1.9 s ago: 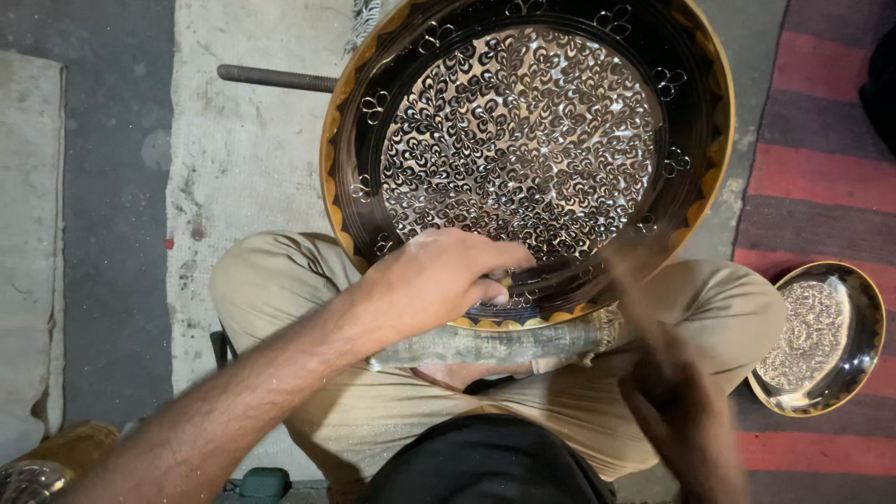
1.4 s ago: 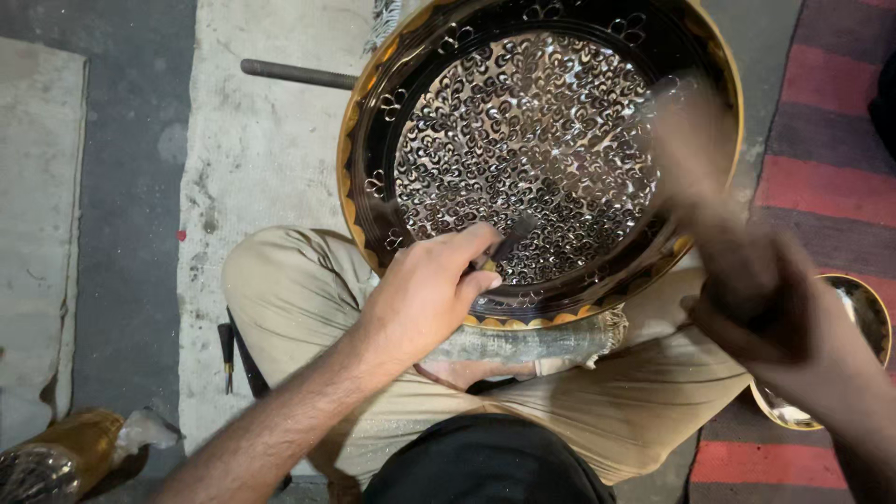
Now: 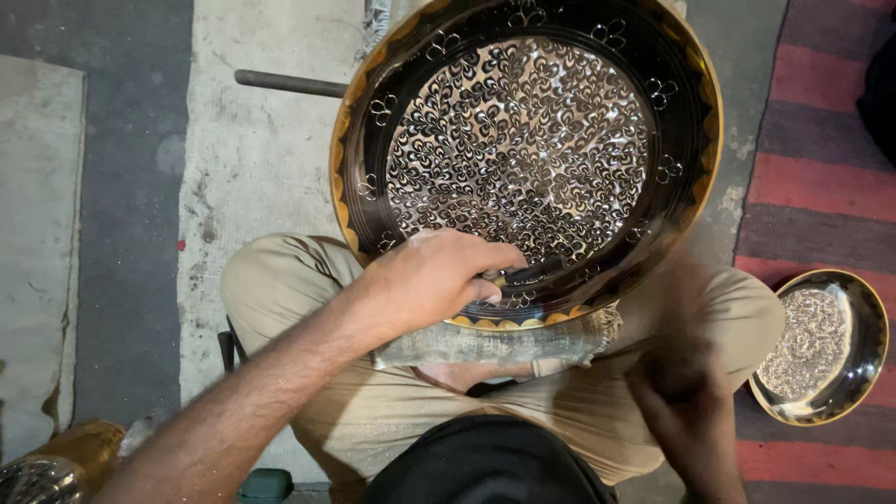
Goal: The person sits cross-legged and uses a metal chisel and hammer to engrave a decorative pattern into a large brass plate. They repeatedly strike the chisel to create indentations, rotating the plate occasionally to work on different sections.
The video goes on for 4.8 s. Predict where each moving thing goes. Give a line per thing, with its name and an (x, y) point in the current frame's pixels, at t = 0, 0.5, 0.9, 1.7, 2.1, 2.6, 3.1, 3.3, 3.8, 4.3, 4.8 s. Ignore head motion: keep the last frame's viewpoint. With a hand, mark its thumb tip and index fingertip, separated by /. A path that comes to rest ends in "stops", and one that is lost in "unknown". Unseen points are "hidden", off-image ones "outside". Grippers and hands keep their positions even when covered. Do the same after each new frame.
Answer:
large black engraved brass plate: (526, 147) (526, 147) (516, 155) outside outside (497, 159) (512, 162) stops
small metal chisel: (521, 273) (278, 201) (335, 149) (515, 32) outside (322, 131) (322, 164) (394, 220) (382, 230) (352, 233) (388, 230)
wooden stick hammer: (675, 350) (647, 376) (566, 441) (566, 441) (566, 441) (566, 441) (566, 441) (566, 441) (566, 441) (555, 420) (546, 404)
left hand: (503, 297)/(524, 262) (324, 226)/(309, 202) (357, 138)/(360, 130) outside outside (349, 138)/(357, 150) (339, 195)/(343, 167) (413, 234)/(407, 214) (418, 257)/(392, 221) (386, 256)/(358, 222) (419, 250)/(394, 218)
right hand: (628, 373)/(657, 353) (618, 418)/(663, 370) (638, 276)/(647, 239) outside (872, 51)/outside (638, 141)/(636, 116) (629, 212)/(644, 172) (611, 228)/(629, 185) (501, 344)/(528, 274) (436, 375)/(444, 298) (521, 393)/(519, 348)

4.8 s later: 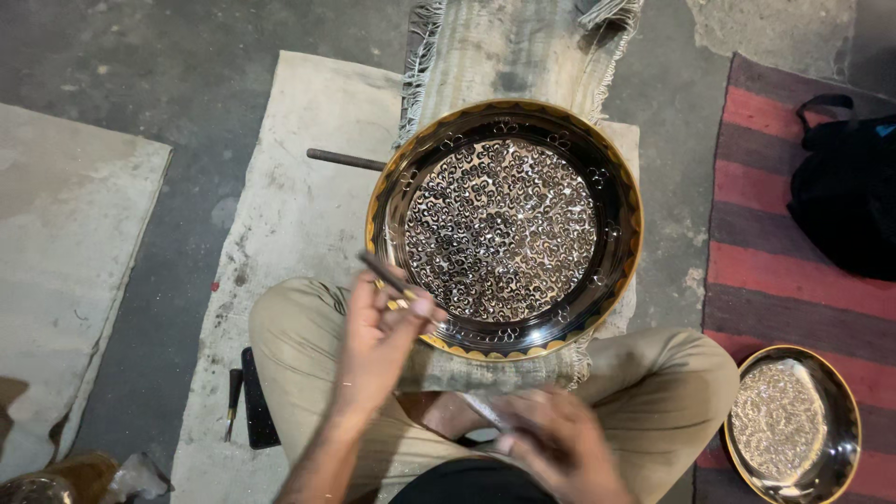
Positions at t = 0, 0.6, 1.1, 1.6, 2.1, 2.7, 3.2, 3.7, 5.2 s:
small metal chisel: (396, 283) (472, 298) (469, 299) (474, 296) (513, 303) (534, 308) (512, 293) (471, 294) (527, 313)
wooden stick hammer: (529, 437) (654, 436) (654, 252) (639, 244) (669, 326) (672, 327) (634, 297) (615, 254) (631, 354)
left hand: (421, 302)/(402, 274) (497, 312)/(470, 296) (495, 313)/(465, 293) (502, 311)/(471, 303) (526, 327)/(536, 285) (529, 329)/(545, 293) (516, 316)/(514, 277) (493, 310)/(467, 301) (518, 334)/(537, 302)
right hand: (510, 450)/(508, 405) (658, 465)/(687, 433) (659, 289)/(677, 220) (670, 258)/(596, 208) (653, 376)/(684, 344) (640, 368)/(661, 340) (650, 336)/(656, 277) (656, 297)/(616, 220) (626, 410)/(650, 358)

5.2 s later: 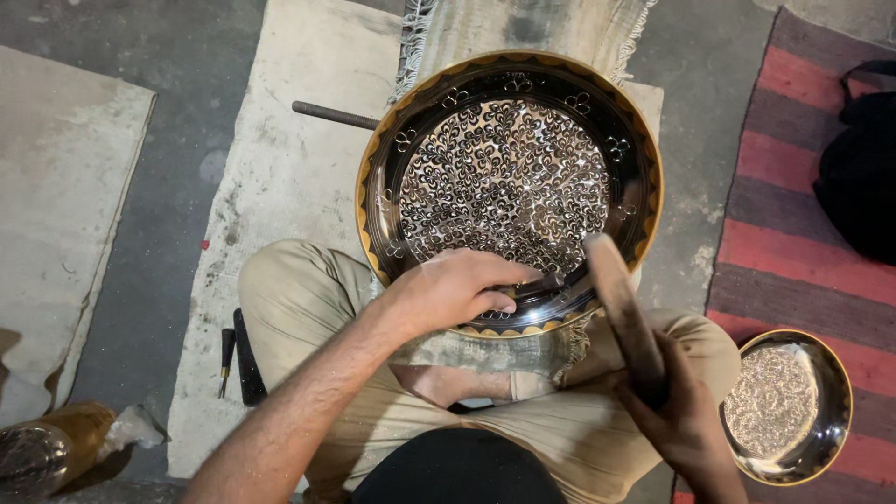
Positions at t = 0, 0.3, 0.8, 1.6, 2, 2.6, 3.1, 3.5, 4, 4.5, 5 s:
small metal chisel: (526, 287) (529, 289) (489, 262) (449, 270) (471, 263) (508, 272) (479, 259) (440, 270) (441, 269) (476, 258) (504, 287)
wooden stick hammer: (630, 333) (644, 326) (641, 229) (606, 212) (628, 243) (661, 298) (618, 256) (631, 230) (578, 191) (618, 277) (674, 325)
left hand: (516, 308)/(538, 275) (515, 308)/(540, 277) (498, 287)/(490, 245) (475, 284)/(448, 280) (488, 280)/(469, 254) (501, 298)/(519, 257) (485, 282)/(478, 242) (463, 281)/(438, 270) (465, 282)/(439, 276) (481, 286)/(477, 246) (488, 305)/(514, 273)
right hand: (620, 386)/(649, 336) (621, 374)/(648, 324) (640, 288)/(660, 207) (640, 260)/(579, 173) (657, 270)/(625, 195) (622, 347)/(651, 318) (649, 296)/(628, 223) (644, 253)/(602, 190) (620, 236)/(581, 153) (631, 316)/(646, 260) (604, 365)/(639, 336)

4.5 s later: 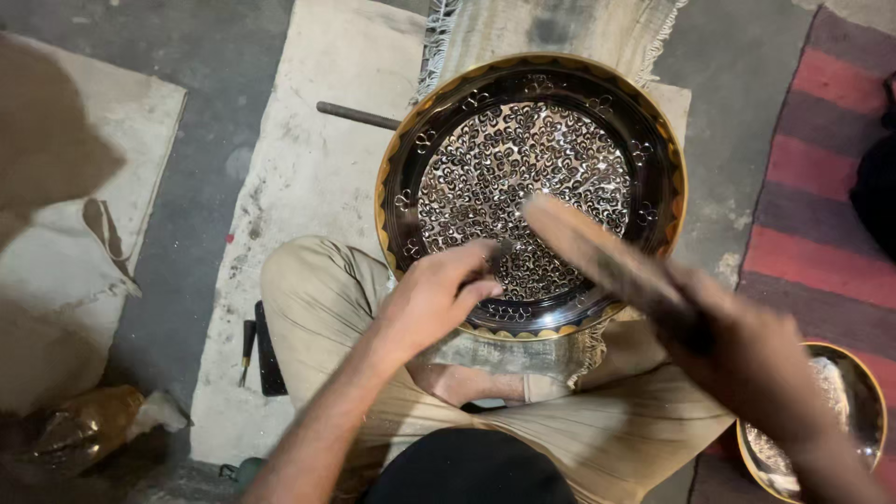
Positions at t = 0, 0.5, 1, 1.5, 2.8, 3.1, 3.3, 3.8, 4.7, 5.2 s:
small metal chisel: (493, 259) (520, 288) (500, 263) (473, 258) (431, 272) (535, 279) (570, 301) (580, 301) (576, 312) (569, 322)
wooden stick hammer: (637, 283) (695, 333) (623, 285) (623, 234) (745, 107) (722, 269) (684, 360) (678, 370) (658, 392) (650, 408)
left hand: (497, 287)/(494, 246) (503, 306)/(530, 275) (497, 290)/(503, 250) (480, 281)/(472, 243) (459, 293)/(443, 260) (546, 306)/(550, 270) (556, 323)/(582, 290) (561, 322)/(595, 292) (550, 333)/(587, 310) (543, 337)/(581, 319)
right hand: (649, 322)/(667, 266) (620, 371)/(658, 343) (645, 333)/(662, 284) (645, 283)/(626, 206) (677, 177)/(749, 134) (659, 320)/(702, 306) (636, 401)/(673, 382) (664, 414)/(706, 387) (643, 438)/(694, 397) (621, 445)/(669, 413)

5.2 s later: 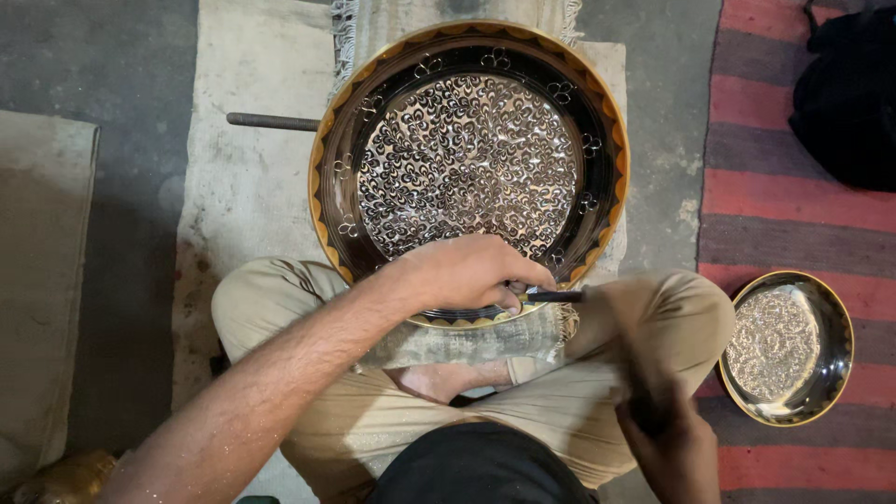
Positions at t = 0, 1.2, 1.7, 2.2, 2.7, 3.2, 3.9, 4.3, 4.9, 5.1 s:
small metal chisel: (543, 295) (533, 295) (535, 295) (534, 297) (536, 297) (531, 295) (523, 300) (517, 303) stops
wooden stick hammer: (637, 364) (623, 370) (622, 370) (668, 375) (619, 364) (605, 355) (614, 368) (593, 368) (604, 381) (608, 385)
left hand: (520, 315)/(554, 291) (507, 314)/(543, 289) (514, 315)/(546, 291) (513, 315)/(547, 290) (510, 315)/(545, 291) (503, 314)/(539, 289) (495, 318)/(528, 295) (489, 319)/(523, 302) (483, 320)/(521, 304) (480, 321)/(521, 303)
right hand: (616, 405)/(656, 365) (587, 421)/(619, 389) (585, 421)/(636, 374) (597, 406)/(656, 363) (592, 401)/(643, 354) (587, 397)/(637, 349) (587, 405)/(632, 353) (584, 414)/(630, 364) (572, 411)/(621, 365) (569, 410)/(617, 368)

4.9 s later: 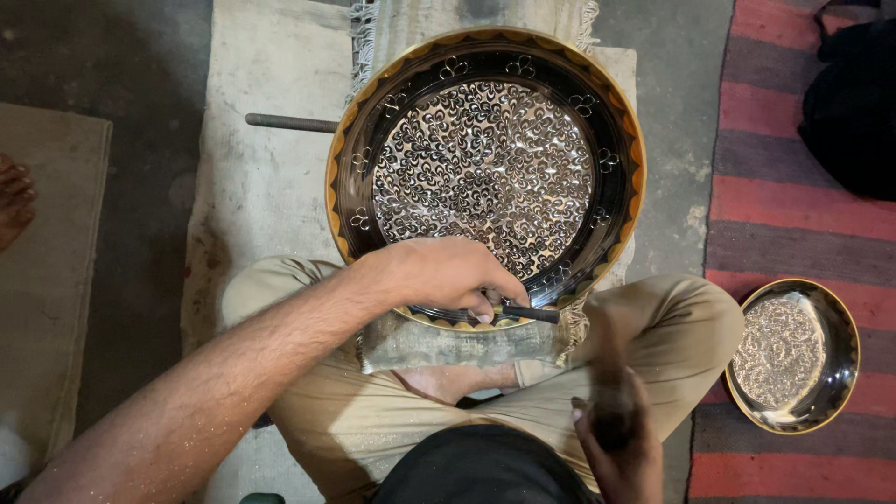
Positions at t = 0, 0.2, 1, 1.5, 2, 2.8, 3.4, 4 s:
small metal chisel: (521, 311) (520, 312) (514, 312) (506, 310) (501, 305) (497, 254) (516, 253) (541, 294)
wooden stick hammer: (609, 385) (613, 389) (609, 390) (597, 383) (575, 363) (616, 275) (646, 236) (643, 336)
left hand: (490, 322)/(528, 307) (487, 323)/(528, 306) (479, 321)/(519, 306) (472, 319)/(511, 307) (473, 311)/(507, 297) (505, 286)/(498, 244) (513, 287)/(515, 246) (517, 315)/(553, 284)
right hand: (576, 414)/(626, 370) (573, 413)/(622, 373) (564, 415)/(606, 366) (565, 409)/(613, 365) (566, 399)/(611, 355) (642, 328)/(652, 275) (652, 292)/(662, 249) (631, 378)/(658, 347)

